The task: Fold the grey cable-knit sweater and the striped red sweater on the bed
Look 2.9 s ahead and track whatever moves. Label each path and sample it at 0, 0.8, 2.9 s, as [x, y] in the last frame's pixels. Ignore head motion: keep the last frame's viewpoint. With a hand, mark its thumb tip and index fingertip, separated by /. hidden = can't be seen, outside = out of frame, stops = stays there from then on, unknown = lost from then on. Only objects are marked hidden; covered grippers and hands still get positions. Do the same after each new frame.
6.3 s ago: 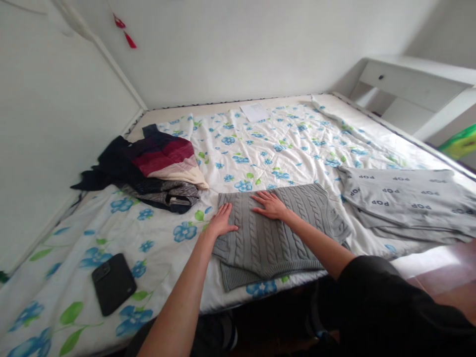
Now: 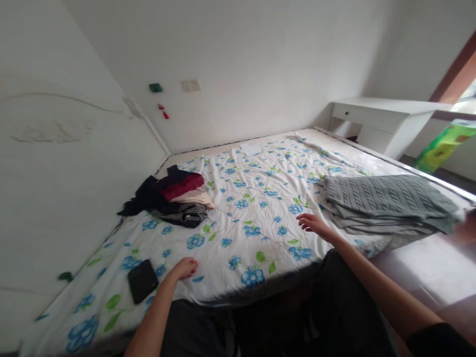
striped red, navy and cream sweater: [184, 187] [191, 184] [264, 237]
right hand: [300, 224]/[298, 223] [271, 254]/[270, 256] [298, 244]/[298, 238]

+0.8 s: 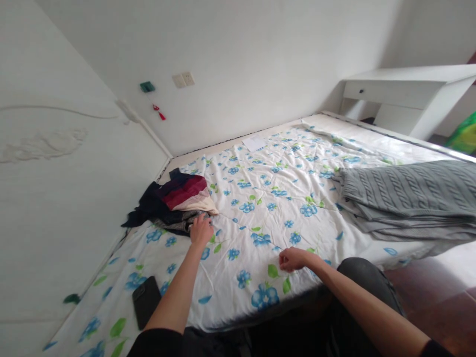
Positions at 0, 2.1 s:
striped red, navy and cream sweater: [186, 194] [275, 268]
left hand: [210, 227]/[213, 222] [222, 244]/[222, 248]
right hand: [285, 268]/[283, 270] [317, 258]/[316, 251]

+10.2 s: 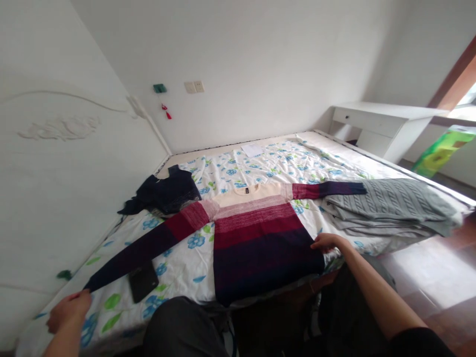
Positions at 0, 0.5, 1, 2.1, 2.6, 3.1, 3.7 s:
left hand: [88, 285]/[85, 290] [214, 259]/[204, 268] [230, 282]/[217, 278] [230, 234]/[218, 226] [230, 237]/[221, 227] [228, 234]/[223, 227] [232, 232]/[232, 224]
right hand: [307, 249]/[319, 249] [307, 246]/[320, 247] [312, 252]/[319, 247] [351, 190]/[351, 188] [301, 172]/[300, 161] [274, 234]/[270, 230] [289, 212]/[290, 212]

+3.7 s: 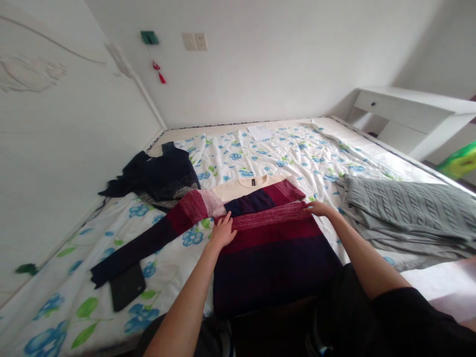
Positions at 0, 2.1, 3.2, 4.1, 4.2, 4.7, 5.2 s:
left hand: [234, 230]/[235, 219] [226, 231]/[229, 225] [235, 231]/[228, 218] [239, 225]/[236, 209] [243, 223]/[239, 206] [239, 221]/[234, 209] [239, 222]/[233, 209]
right hand: [302, 212]/[303, 211] [300, 207]/[300, 207] [309, 197]/[306, 198] [304, 198]/[307, 189] [296, 199]/[298, 188] [237, 213]/[238, 202] [287, 191]/[288, 184]

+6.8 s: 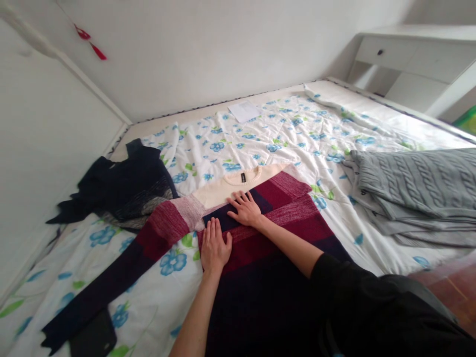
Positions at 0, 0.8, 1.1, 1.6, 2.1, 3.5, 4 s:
right hand: [228, 212]/[228, 199] [298, 155]/[296, 156] [291, 165]/[296, 170] [293, 167]/[299, 174] [302, 186]/[314, 188] [274, 178]/[276, 168] [279, 178]/[282, 167]

